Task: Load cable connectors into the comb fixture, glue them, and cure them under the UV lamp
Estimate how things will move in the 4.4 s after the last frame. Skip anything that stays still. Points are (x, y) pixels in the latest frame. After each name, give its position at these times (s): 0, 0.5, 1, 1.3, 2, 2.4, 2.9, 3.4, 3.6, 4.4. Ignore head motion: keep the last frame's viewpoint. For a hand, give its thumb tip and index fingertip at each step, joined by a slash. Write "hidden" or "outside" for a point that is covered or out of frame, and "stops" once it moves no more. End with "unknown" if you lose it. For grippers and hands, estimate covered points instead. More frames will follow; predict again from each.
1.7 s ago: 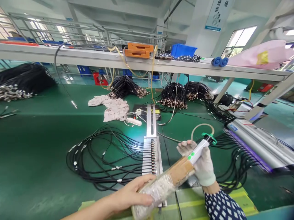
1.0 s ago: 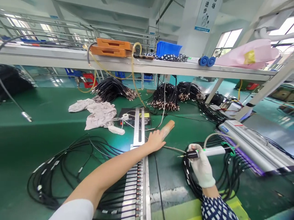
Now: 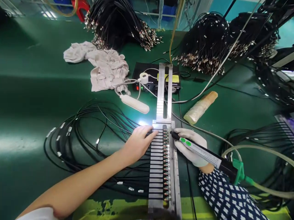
black glue syringe with green cap: (207, 156) (206, 153) (206, 154) (207, 153) (206, 151) (206, 151) (208, 152) (215, 156) (209, 152) (209, 153)

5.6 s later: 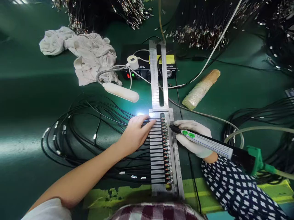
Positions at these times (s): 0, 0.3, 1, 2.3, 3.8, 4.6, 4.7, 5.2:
black glue syringe with green cap: (212, 145) (211, 143) (212, 144) (213, 150) (212, 149) (214, 155) stops
right hand: (176, 134)/(180, 129) (174, 134)/(178, 128) (175, 134)/(178, 129) (174, 138)/(178, 132) (175, 137)/(179, 132) (175, 142)/(179, 136) stops

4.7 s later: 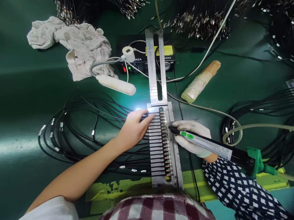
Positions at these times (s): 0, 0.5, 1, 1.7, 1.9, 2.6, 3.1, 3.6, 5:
black glue syringe with green cap: (213, 147) (214, 148) (214, 146) (214, 146) (221, 155) (213, 152) (214, 153) (212, 151) (216, 158)
right hand: (174, 136)/(178, 130) (175, 137)/(179, 132) (174, 135)/(179, 130) (175, 135)/(180, 129) (177, 139)/(181, 133) (175, 140)/(179, 135) (175, 141)/(180, 136) (175, 139)/(179, 133) (176, 145)/(180, 140)

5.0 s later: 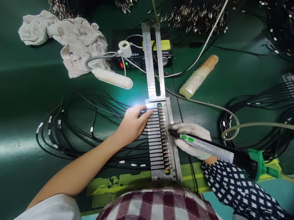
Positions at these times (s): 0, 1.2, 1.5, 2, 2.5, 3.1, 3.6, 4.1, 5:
black glue syringe with green cap: (214, 150) (212, 149) (213, 149) (212, 149) (221, 161) (214, 155) (215, 157) (215, 155) (218, 156)

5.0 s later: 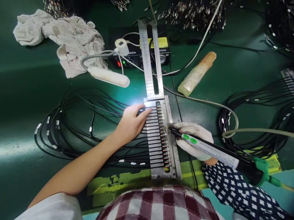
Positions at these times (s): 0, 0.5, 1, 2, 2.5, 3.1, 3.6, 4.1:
black glue syringe with green cap: (216, 153) (218, 157) (225, 160) (216, 160) stops
right hand: (175, 140)/(180, 133) (176, 143)/(180, 136) (178, 143)/(182, 138) (174, 146)/(179, 140) stops

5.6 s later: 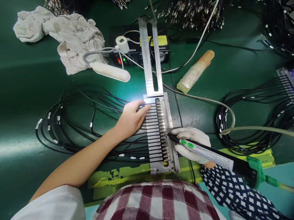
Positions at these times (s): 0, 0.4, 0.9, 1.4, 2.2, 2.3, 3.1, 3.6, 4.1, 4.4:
black glue syringe with green cap: (213, 156) (213, 156) (212, 153) (216, 166) (214, 163) (214, 163) (215, 163) (214, 161) (217, 172) (215, 168)
right hand: (174, 144)/(179, 138) (174, 144)/(178, 138) (173, 142)/(177, 137) (175, 150)/(179, 144) (174, 148)/(178, 143) (174, 149)/(179, 143) (175, 148)/(179, 143) (174, 147)/(178, 141) (175, 155)/(180, 148) (174, 152)/(179, 146)

